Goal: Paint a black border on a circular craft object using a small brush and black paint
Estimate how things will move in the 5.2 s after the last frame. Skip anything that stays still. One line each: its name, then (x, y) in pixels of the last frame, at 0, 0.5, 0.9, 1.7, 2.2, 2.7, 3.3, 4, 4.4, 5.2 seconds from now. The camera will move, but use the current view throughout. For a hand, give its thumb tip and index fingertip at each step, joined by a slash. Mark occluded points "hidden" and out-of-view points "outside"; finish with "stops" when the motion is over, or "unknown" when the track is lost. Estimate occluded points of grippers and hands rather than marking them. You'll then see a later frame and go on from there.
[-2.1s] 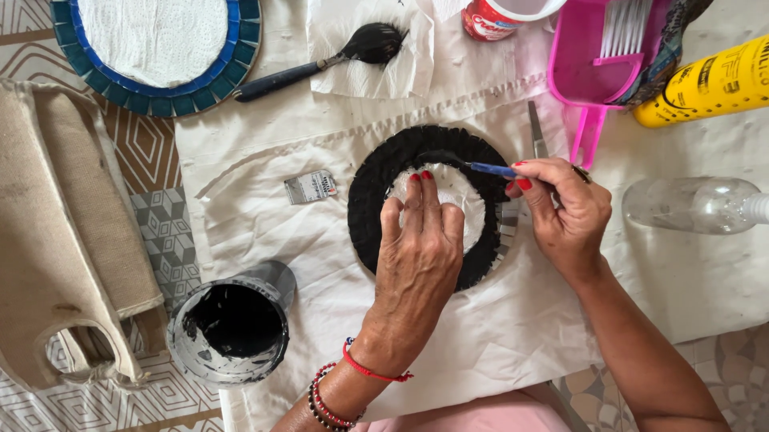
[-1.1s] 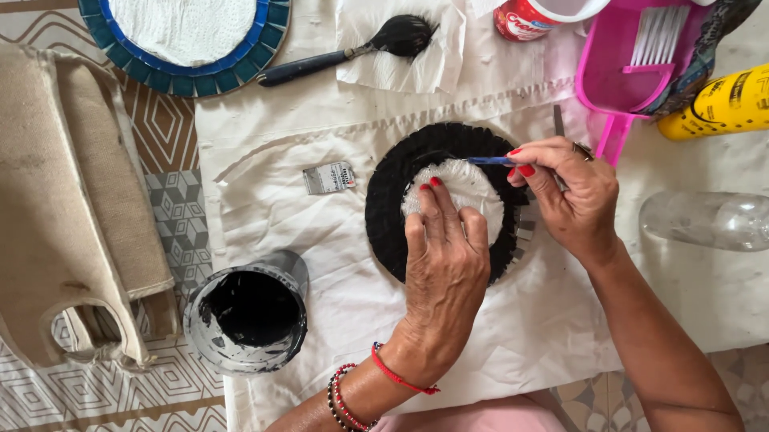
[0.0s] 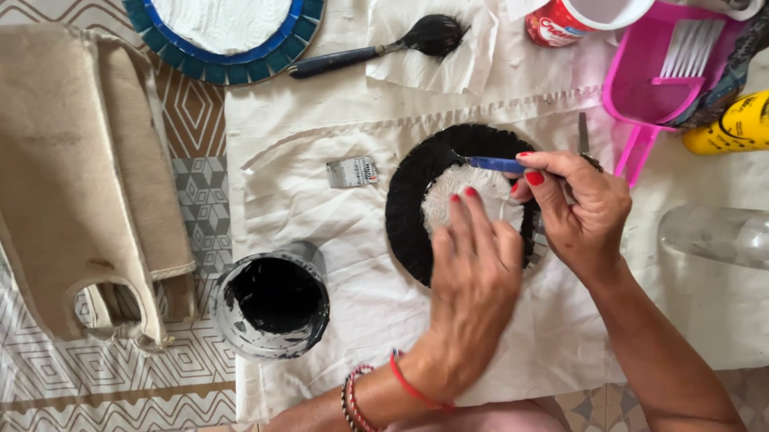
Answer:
small blue-handled spoon: (483, 163) (467, 170) (481, 162) (475, 181) (492, 147) (483, 171) (519, 150) (543, 148) (515, 149) (530, 165)
left hand: (499, 243)/(492, 229) (481, 322)/(476, 317) (487, 380)/(489, 376) (488, 362)/(486, 366) (489, 354)/(486, 360) (488, 355)/(487, 361) (491, 353)/(489, 360) (494, 357)/(488, 360) (486, 351)/(484, 355) (485, 349)/(483, 354)
right hand: (532, 172)/(524, 159) (505, 170)/(499, 160) (526, 163)/(519, 153) (521, 183)/(512, 172) (535, 154)/(528, 145) (527, 172)/(519, 162) (560, 150)/(550, 142) (584, 158)/(575, 149) (556, 157)/(547, 147) (572, 180)/(565, 167)

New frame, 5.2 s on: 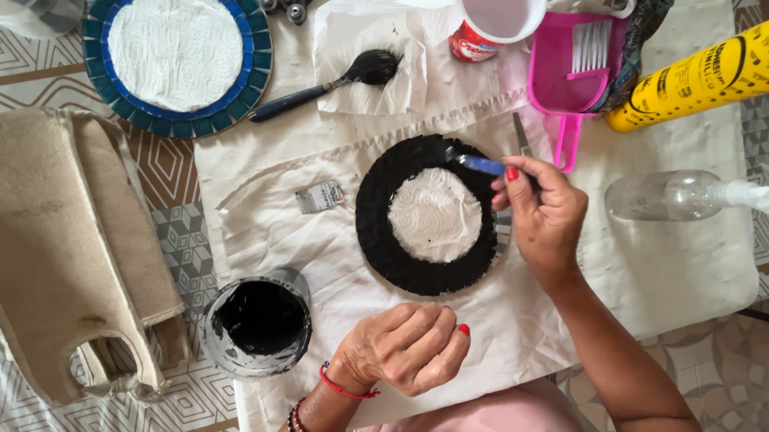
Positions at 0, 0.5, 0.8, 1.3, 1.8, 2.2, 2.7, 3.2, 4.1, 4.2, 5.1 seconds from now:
small blue-handled spoon: (476, 163) (473, 150) (466, 153) (471, 151) (469, 152) (476, 152) (490, 158) (495, 163) (500, 161) stops
right hand: (512, 170)/(506, 160) (509, 161)/(502, 148) (504, 175)/(497, 158) (509, 176)/(497, 163) (510, 176)/(494, 165) (515, 176)/(502, 163) (533, 180)/(522, 170) (537, 181)/(526, 171) stops

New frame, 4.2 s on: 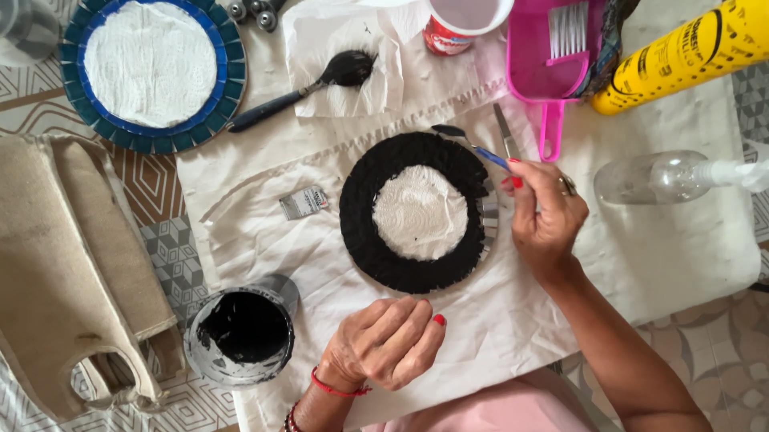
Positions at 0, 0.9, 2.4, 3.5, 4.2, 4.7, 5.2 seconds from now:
small blue-handled spoon: (482, 152) (483, 153) (477, 149) (497, 153) (509, 143) (276, 363) (319, 336)
plastic cup of black paint: (243, 331) (243, 331) (243, 331) (243, 331) (243, 331) (243, 331) (309, 333)
left hand: (434, 324)/(434, 327) (436, 324)/(434, 327) (435, 324)/(433, 326) (432, 318)/(430, 326) (430, 348)/(432, 347) (306, 329)/(164, 404) (304, 327)/(253, 315)
right hand: (522, 176)/(511, 166) (518, 176)/(510, 164) (513, 173)/(505, 160) (532, 174)/(523, 165) (550, 176)/(545, 158) (354, 377)/(346, 365) (357, 330)/(338, 335)

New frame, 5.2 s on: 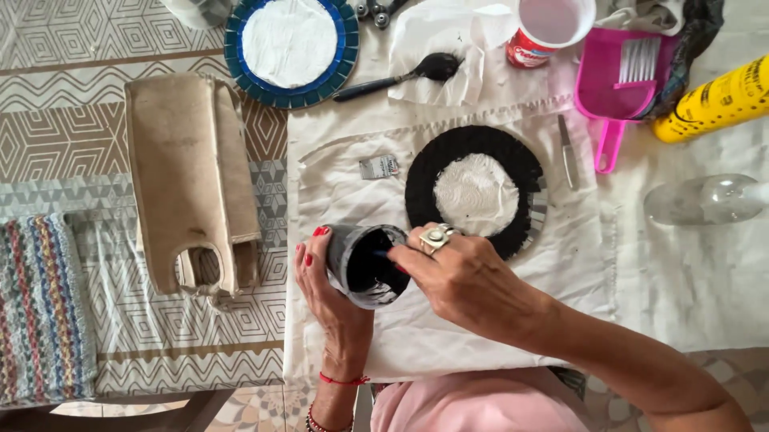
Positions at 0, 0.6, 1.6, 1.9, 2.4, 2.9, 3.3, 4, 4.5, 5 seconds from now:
small blue-handled spoon: (382, 253) (437, 263) (613, 200) (583, 207) (582, 201) (584, 193) (585, 200) (583, 225) (581, 231) (584, 211)
plastic cup of black paint: (367, 264) (388, 252) (424, 181) (299, 198) (294, 189) (292, 187) (289, 184) stops
left hand: (363, 259)/(327, 238) (381, 252)/(329, 251) (456, 207)/(370, 174) (355, 208)/(261, 226) (348, 203)/(266, 205) (347, 202)/(262, 210) stops
right hand: (413, 256)/(397, 256) (486, 262)/(463, 252) (671, 224)/(660, 214) (624, 230)/(615, 216) (622, 223)/(615, 210) (625, 207)/(615, 198) (630, 215)/(619, 207) (628, 242)/(616, 234) (629, 250)/(618, 240) (631, 230)/(621, 219)

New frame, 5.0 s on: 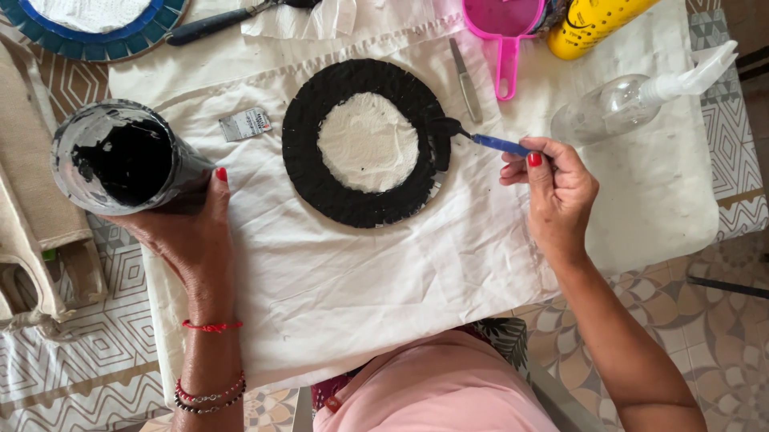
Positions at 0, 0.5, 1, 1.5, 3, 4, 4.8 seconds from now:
small blue-handled spoon: (484, 140) (479, 110) (478, 142) (477, 176) (476, 195) (484, 180) (466, 212)
right hand: (533, 153)/(523, 144) (524, 129)/(517, 111) (525, 161)/(513, 149) (524, 199)/(515, 184) (519, 226)/(511, 207) (525, 215)/(523, 191) (501, 254)/(499, 233)

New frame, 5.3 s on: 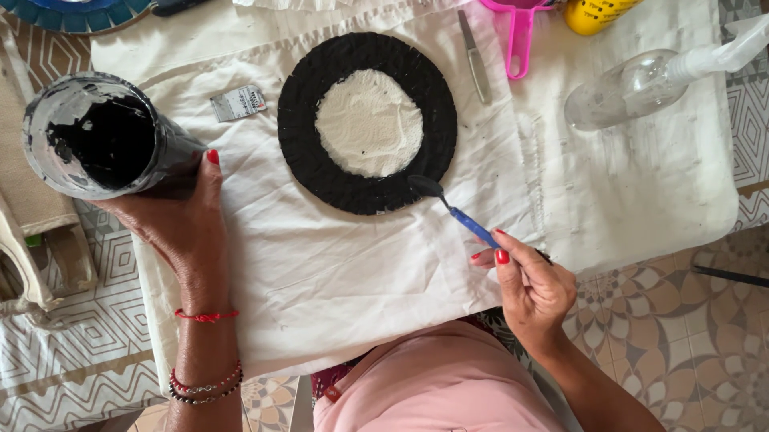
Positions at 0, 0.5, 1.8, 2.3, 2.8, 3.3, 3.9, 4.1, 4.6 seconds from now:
small blue-handled spoon: (460, 216) (483, 185) (453, 219) (418, 225) (427, 228) (444, 218) (466, 201) (487, 165) (479, 91)
right hand: (502, 259)/(498, 235) (521, 229)/(520, 205) (495, 260)/(489, 240) (463, 265)/(457, 245) (470, 264)/(466, 243) (485, 255)/(482, 234) (512, 226)/(506, 213) (535, 186)/(529, 169) (531, 97)/(518, 86)

